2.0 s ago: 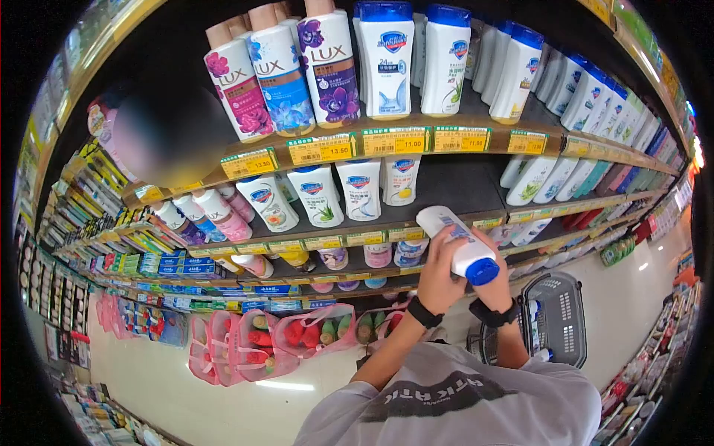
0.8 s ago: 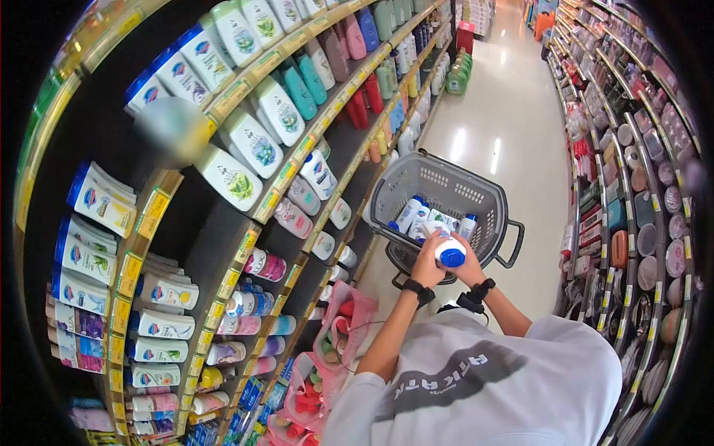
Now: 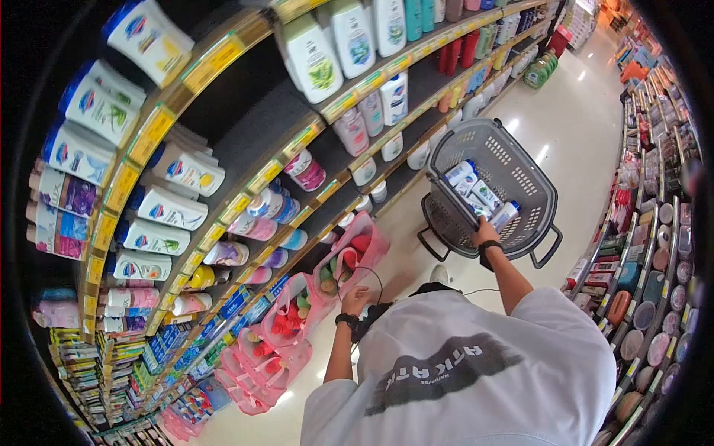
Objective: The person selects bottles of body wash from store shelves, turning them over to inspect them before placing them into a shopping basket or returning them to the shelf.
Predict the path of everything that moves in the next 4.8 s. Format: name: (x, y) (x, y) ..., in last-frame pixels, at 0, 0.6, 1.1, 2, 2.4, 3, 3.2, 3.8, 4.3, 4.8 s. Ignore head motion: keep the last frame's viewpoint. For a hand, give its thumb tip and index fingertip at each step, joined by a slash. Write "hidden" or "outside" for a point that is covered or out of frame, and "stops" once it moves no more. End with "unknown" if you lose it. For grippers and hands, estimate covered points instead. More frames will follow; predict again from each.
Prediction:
white body wash bottle with blue cap: (480, 209) (458, 211) hidden hidden hidden hidden hidden hidden hidden hidden
white lemon body wash bottle with blue cap: (190, 172) (190, 172) (190, 172) (209, 197) (304, 180) (424, 229) (416, 220) hidden hidden hidden
white lemon body wash bottle with blue cap: hidden hidden hidden (197, 167) (197, 167) (197, 167) (197, 167) (197, 167) (189, 171) (221, 192)
left hand: (369, 295)/(366, 288) (315, 312)/(314, 306) (244, 250)/(237, 237) (219, 206)/(191, 191) (312, 217)/(303, 176) (422, 251)/(429, 232) (410, 242)/(412, 228) (237, 199)/(231, 216) (228, 208)/(221, 199) (244, 207)/(211, 189)
right hand: (476, 232)/(479, 220) (464, 246)/(472, 235) (294, 200)/(315, 202) (218, 209)/(202, 181) (309, 201)/(318, 168) (426, 244)/(433, 223) (425, 227)/(431, 215) (231, 170)/(250, 177) (174, 170)/(175, 149) (226, 199)/(213, 183)

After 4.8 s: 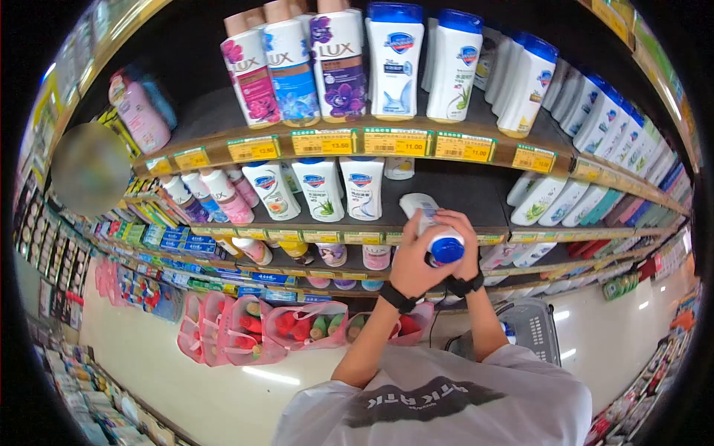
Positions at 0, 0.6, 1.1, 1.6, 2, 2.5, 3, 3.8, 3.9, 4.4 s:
white lemon body wash bottle with blue cap: (433, 229) (514, 347) (508, 342) hidden hidden hidden hidden hidden hidden hidden
white lemon body wash bottle with blue cap: (399, 168) (399, 168) (399, 168) (399, 168) (408, 167) (408, 163) (428, 225) (498, 366) (502, 368) hidden
left hand: (454, 263)/(444, 226) (505, 363)/(521, 346) (495, 337)/(499, 327) (457, 276)/(458, 265) (423, 171)/(408, 159) (428, 169)/(408, 155) (447, 262)/(448, 238) (474, 382)/(492, 373) (466, 385)/(483, 379) (465, 313)/(469, 305)
right hand: (442, 242)/(440, 219) (510, 353)/(520, 344) (504, 353)/(513, 349) (468, 294)/(466, 287) (414, 159)/(417, 149) (421, 159)/(418, 154) (462, 251)/(454, 231) (493, 370)/(487, 365) (488, 372)/(483, 368) (468, 294)/(461, 291)

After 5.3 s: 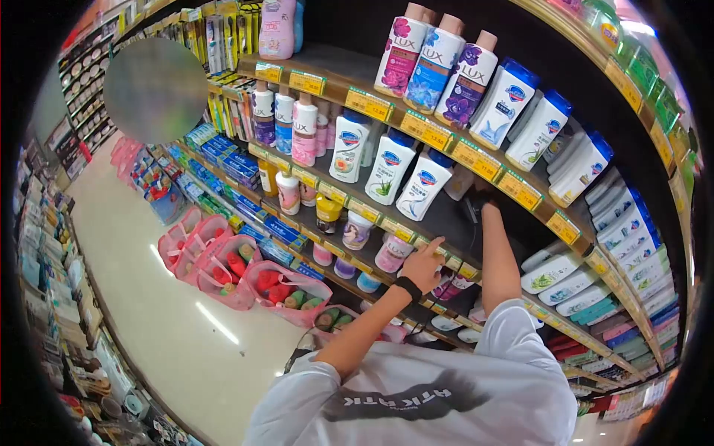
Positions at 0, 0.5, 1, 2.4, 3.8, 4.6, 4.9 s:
white lemon body wash bottle with blue cap: (459, 183) (461, 212) (506, 298) hidden hidden hidden hidden
white body wash bottle with swirl label: (423, 185) (423, 185) (423, 185) (422, 183) (471, 266) (465, 402) (451, 403)
left hand: (436, 274)/(441, 265) (470, 255)/(457, 212) (495, 339)/(503, 305) (427, 218)/(414, 189) (472, 292)/(477, 250) (471, 401)/(471, 397) (458, 408)/(457, 402)
right hand: (463, 167)/(477, 155) (461, 229)/(468, 210) (498, 319)/(507, 306) (434, 206)/(451, 188) (462, 285)/(493, 262) (458, 401)/(473, 406) (442, 402)/(452, 406)

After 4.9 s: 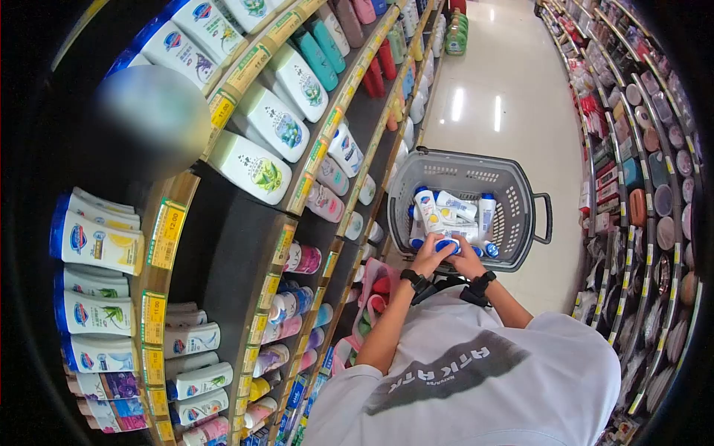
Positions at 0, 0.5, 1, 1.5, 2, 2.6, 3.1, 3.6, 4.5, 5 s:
white aloe body wash bottle with blue cap: (201, 380) (201, 380) (201, 380) (196, 377) (222, 379) (392, 245) (455, 228) hidden hidden hidden
left hand: (451, 245)/(444, 238) (411, 278)/(408, 265) (223, 374)/(208, 370) (219, 385)/(199, 387) (231, 387)/(207, 387) (406, 255)/(383, 240) (461, 237)/(451, 219) (359, 256)/(353, 245) (211, 416)/(197, 418) (214, 415)/(199, 418)
right hand: (443, 257)/(450, 236) (407, 279)/(404, 268) (294, 361)/(286, 351) (222, 389)/(199, 368) (240, 387)/(215, 369) (405, 268)/(395, 231) (457, 242)/(455, 218) (393, 263)/(380, 248) (226, 415)/(206, 403) (222, 422)/(198, 403)

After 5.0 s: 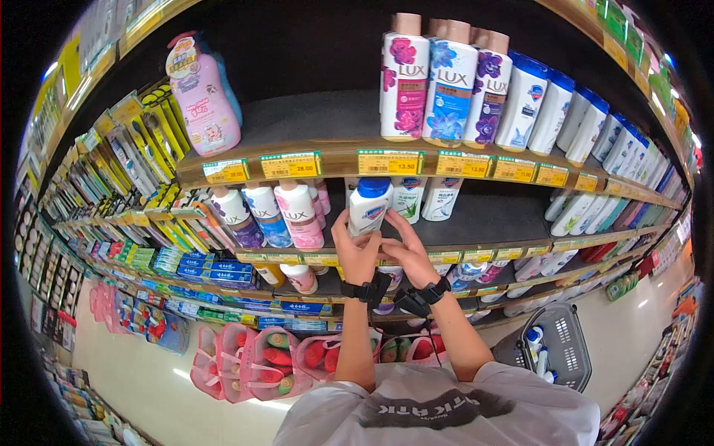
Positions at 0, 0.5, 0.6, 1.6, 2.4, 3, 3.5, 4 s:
white peach-label body wash bottle with blue cap: (369, 206) (453, 234) (472, 237) hidden hidden hidden hidden hidden
white aloe body wash bottle with blue cap: (408, 198) (408, 198) (408, 198) (408, 198) (408, 198) (406, 197) (409, 199) (458, 238)
left hand: (377, 232)/(350, 211) (469, 244)/(446, 224) (489, 247)/(468, 226) (584, 334)/(587, 327) (494, 245)/(490, 231) (415, 225)/(389, 196) (420, 233)/(391, 200) (469, 244)/(461, 222)
right hand: (386, 246)/(391, 210) (465, 270)/(469, 234) (483, 271)/(488, 236) (591, 328)/(588, 330) (512, 285)/(511, 275) (422, 227)/(423, 196) (427, 236)/(429, 204) (470, 266)/(471, 236)

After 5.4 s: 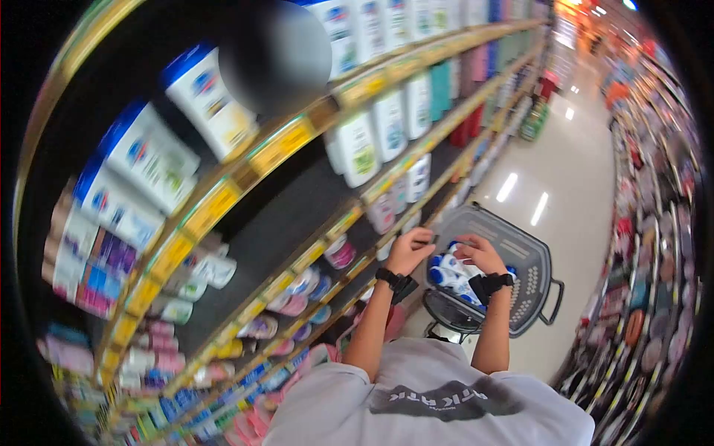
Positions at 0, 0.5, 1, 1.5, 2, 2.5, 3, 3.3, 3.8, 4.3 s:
white body wash bottle with swirl label: (214, 269) (214, 269) (210, 268) (232, 285) (353, 267) (469, 260) hidden hidden hidden hidden
left hand: (432, 248)/(429, 233) (236, 273)/(215, 265) (224, 283)/(200, 272) (233, 299)/(212, 282) (359, 287)/(344, 259) (476, 273)/(477, 256) (463, 265)/(460, 259) (349, 248)/(346, 238) (184, 277)/(169, 278) (181, 284)/(165, 281)
right hand: (458, 250)/(455, 242) (301, 282)/(292, 267) (225, 283)/(212, 254) (244, 291)/(236, 268) (362, 291)/(364, 248) (472, 282)/(476, 258) (461, 283)/(454, 275) (391, 286)/(381, 275) (213, 294)/(207, 278) (189, 299)/(184, 276)

